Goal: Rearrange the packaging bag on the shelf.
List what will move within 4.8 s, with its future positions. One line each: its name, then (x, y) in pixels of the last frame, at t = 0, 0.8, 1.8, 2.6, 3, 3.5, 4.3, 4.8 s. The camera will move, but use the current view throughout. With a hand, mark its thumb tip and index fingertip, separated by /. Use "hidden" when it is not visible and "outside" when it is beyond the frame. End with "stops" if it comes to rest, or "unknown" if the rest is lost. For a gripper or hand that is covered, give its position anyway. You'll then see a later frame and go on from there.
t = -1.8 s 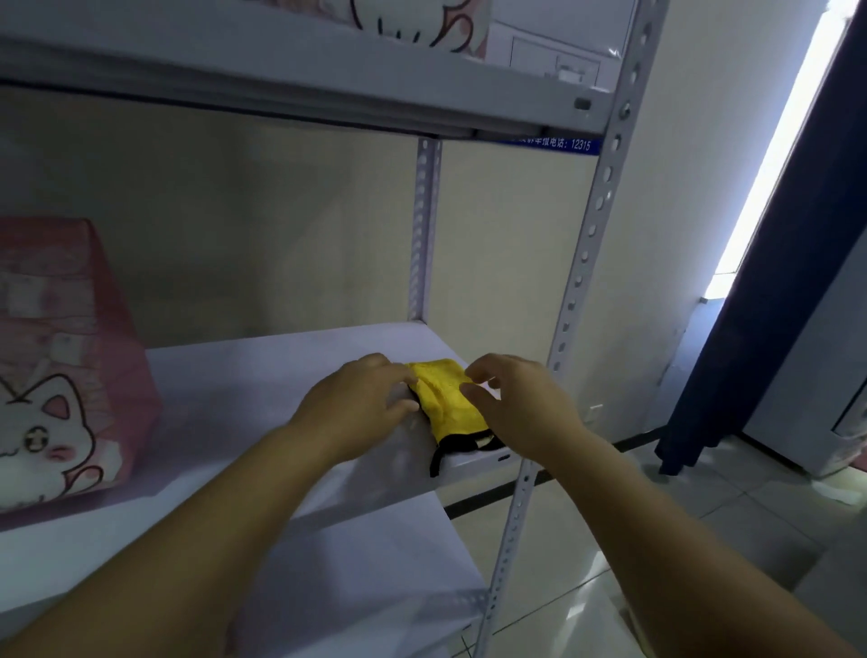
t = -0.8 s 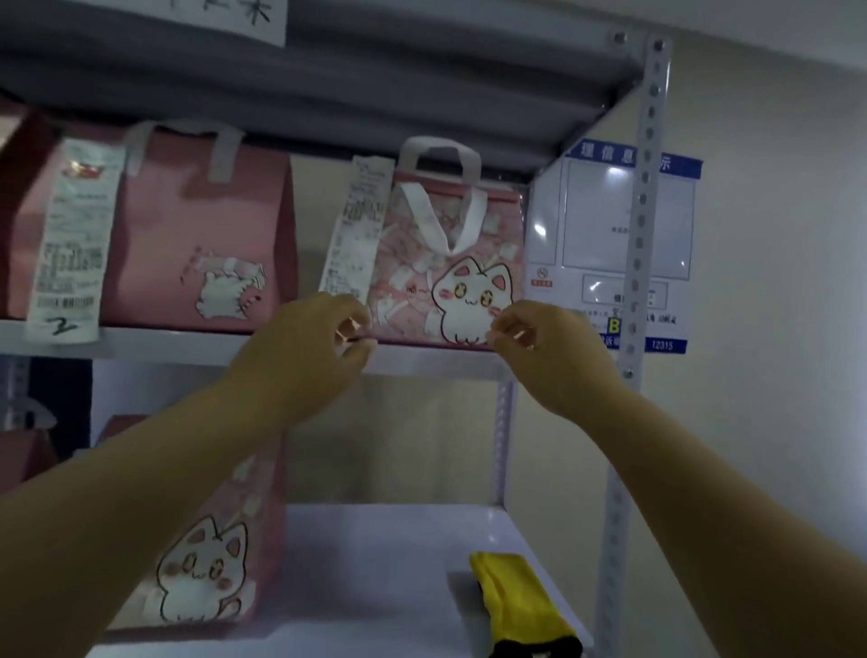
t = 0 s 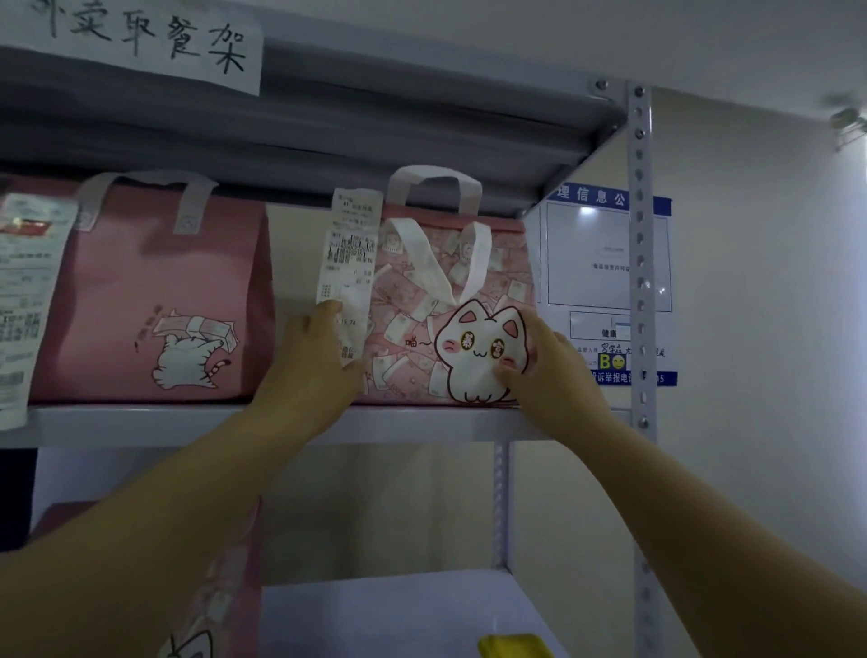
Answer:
pink cat-print bag with receipt marked 1: (436, 309) (429, 454) (393, 647) (393, 628) stops
left hand: (368, 350)/(340, 299) outside/(172, 603) outside outside outside outside outside outside
right hand: (495, 361)/(512, 307) outside/(669, 536) outside outside outside outside outside outside

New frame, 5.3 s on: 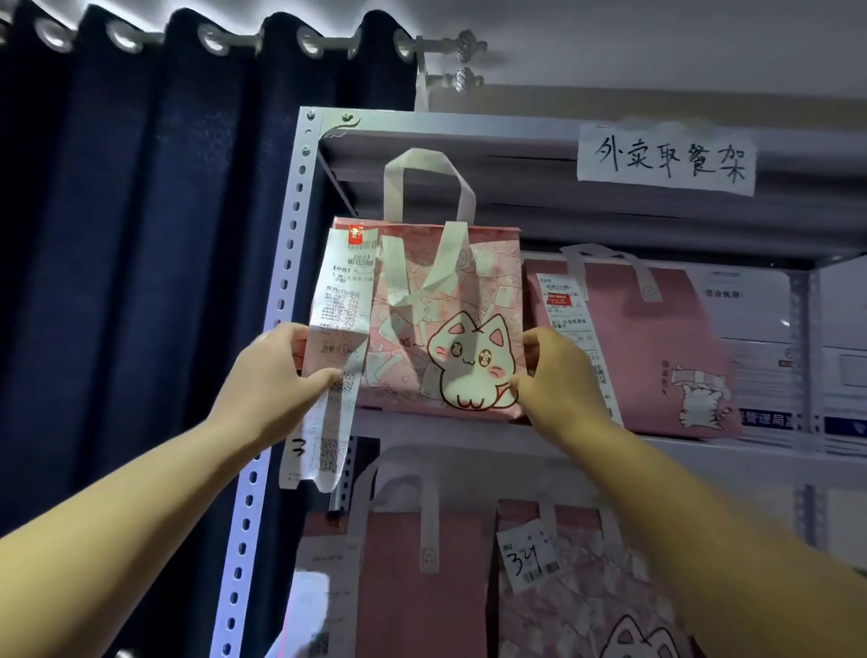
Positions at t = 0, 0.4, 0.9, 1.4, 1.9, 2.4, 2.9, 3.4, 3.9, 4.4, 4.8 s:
pink cat-print bag with receipt marked 3: (427, 319) (497, 284) outside outside (866, 369) (866, 373) outside stops
plain pink bag with receipt marked 2: (637, 346) (637, 346) (637, 346) (637, 346) (637, 346) (637, 346) (637, 346) (634, 352) (655, 353) (691, 351) (691, 351)
left hand: (341, 367)/(326, 338) (354, 379)/(347, 332) (861, 409)/(844, 339) outside (853, 426)/(830, 399) (854, 426)/(809, 395) (732, 449)/(711, 432) (573, 418)/(532, 383) (587, 422)/(575, 404) (688, 498)/(654, 459) outside
right hand: (515, 372)/(514, 342) (612, 370)/(614, 329) outside outside outside outside outside (725, 431)/(735, 399) (735, 428)/(753, 423) (799, 500)/(801, 483) outside

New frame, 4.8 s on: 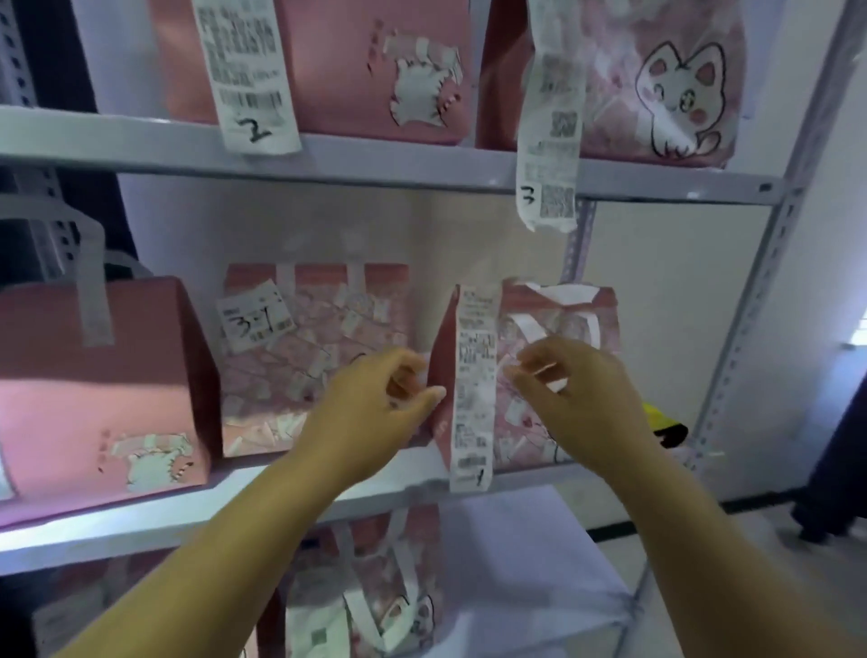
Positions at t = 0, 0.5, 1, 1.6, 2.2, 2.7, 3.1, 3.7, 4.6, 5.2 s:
pink cat-print bag with receipt marked 1: (528, 380) (528, 373) (526, 374) (554, 410) (218, 427) hidden outside outside outside outside
left hand: (443, 386)/(434, 370) (469, 421)/(440, 391) (472, 449)/(466, 418) (474, 540)/(471, 503) unknown
right hand: (508, 366)/(516, 363) (617, 411)/(638, 385) (614, 430)/(616, 419) (681, 508)/(676, 480) outside/(539, 556) (35, 155)/outside outside (37, 8)/outside outside outside/(17, 373)

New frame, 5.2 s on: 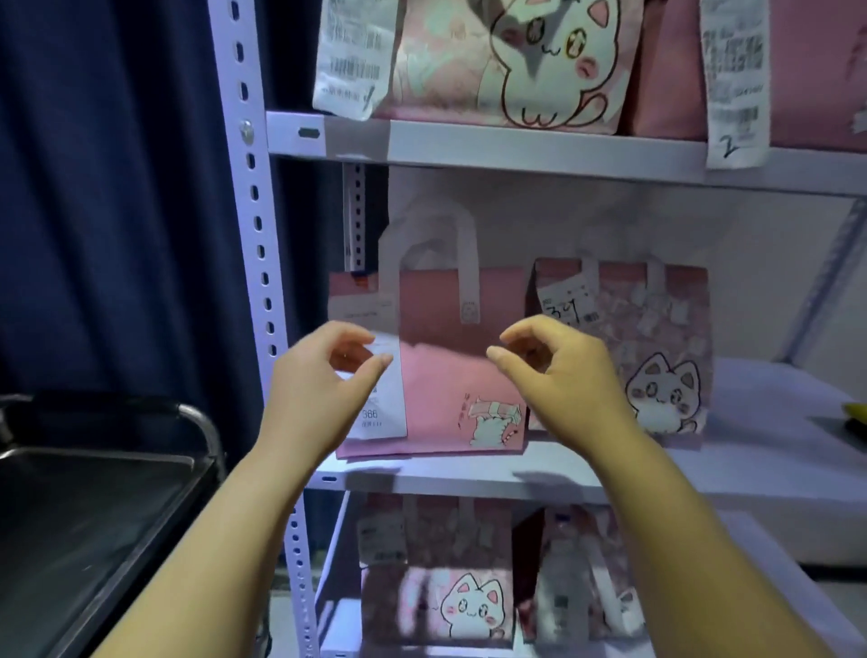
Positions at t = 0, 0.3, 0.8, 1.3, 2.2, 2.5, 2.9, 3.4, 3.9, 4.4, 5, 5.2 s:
plain pink bag with receipt marked 366: (431, 361) (431, 361) (431, 361) (425, 359) (466, 414) (615, 535) outside outside (840, 608) (791, 574) (803, 586) (803, 586)
left hand: (386, 356)/(378, 343) (392, 397)/(385, 372) (383, 405)/(358, 357) (364, 417)/(320, 370) (348, 501)/(334, 479) (478, 643)/(470, 632) outside outside/(765, 652) (777, 634)/(749, 599) (754, 624)/(729, 585) (762, 649)/(735, 623) outside/(689, 647)
right hand: (493, 348)/(499, 347) (517, 398)/(526, 398) (518, 414)/(539, 389) (499, 428)/(505, 396) (572, 496)/(575, 485) (730, 618)/(751, 630) outside outside outside (857, 632)/(849, 584) (847, 644)/(846, 615) (799, 650)/(792, 621)

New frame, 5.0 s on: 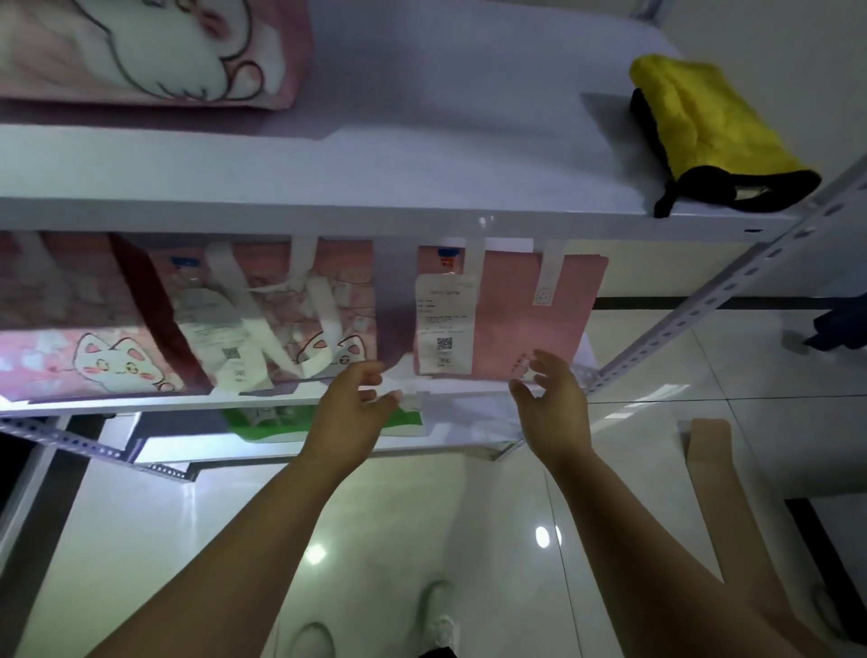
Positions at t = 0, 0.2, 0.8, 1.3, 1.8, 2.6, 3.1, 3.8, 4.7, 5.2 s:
pink cat-print bag with receipt marked 046: (264, 315) (264, 315) (264, 315) (296, 317) (279, 408) (254, 445) (331, 194) (514, 14) (520, 1) outside
left hand: (401, 390)/(388, 367) (325, 416)/(317, 394) (199, 399)/(189, 374) (208, 372)/(211, 342) (147, 446)/(141, 417) outside unknown
right hand: (510, 378)/(532, 350) (445, 388)/(462, 360) (360, 379)/(394, 339) (357, 367)/(361, 340) (368, 430)/(359, 404) (444, 549)/(429, 499) (692, 350)/(734, 233) (827, 24)/outside (723, 24)/outside (673, 205)/(675, 171)

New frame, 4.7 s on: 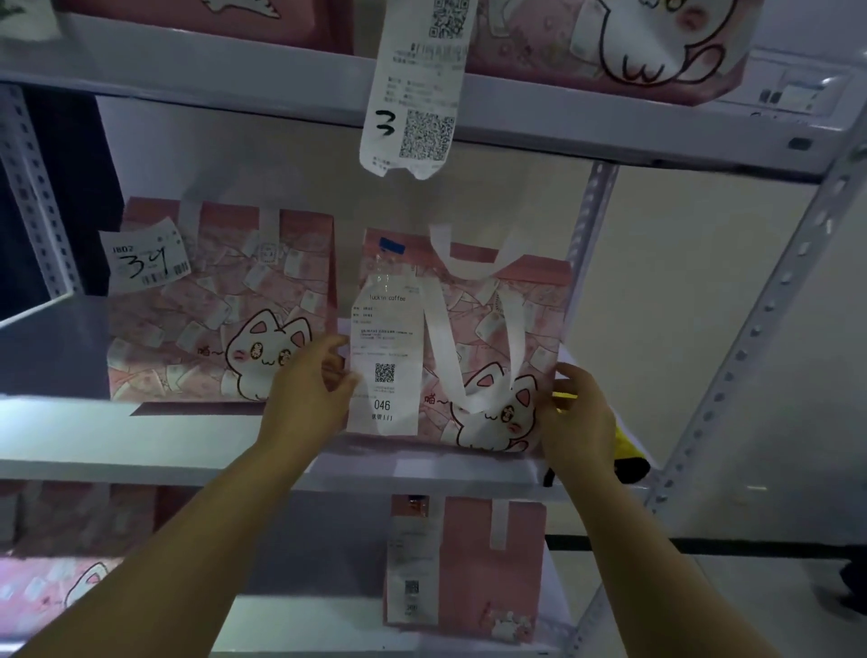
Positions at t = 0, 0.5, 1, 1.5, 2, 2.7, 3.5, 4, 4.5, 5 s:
left hand: (355, 372)/(354, 340) (269, 502)/(265, 466) outside outside outside outside outside outside unknown
right hand: (545, 385)/(553, 364) (512, 492)/(511, 472) outside outside outside outside outside outside outside outside

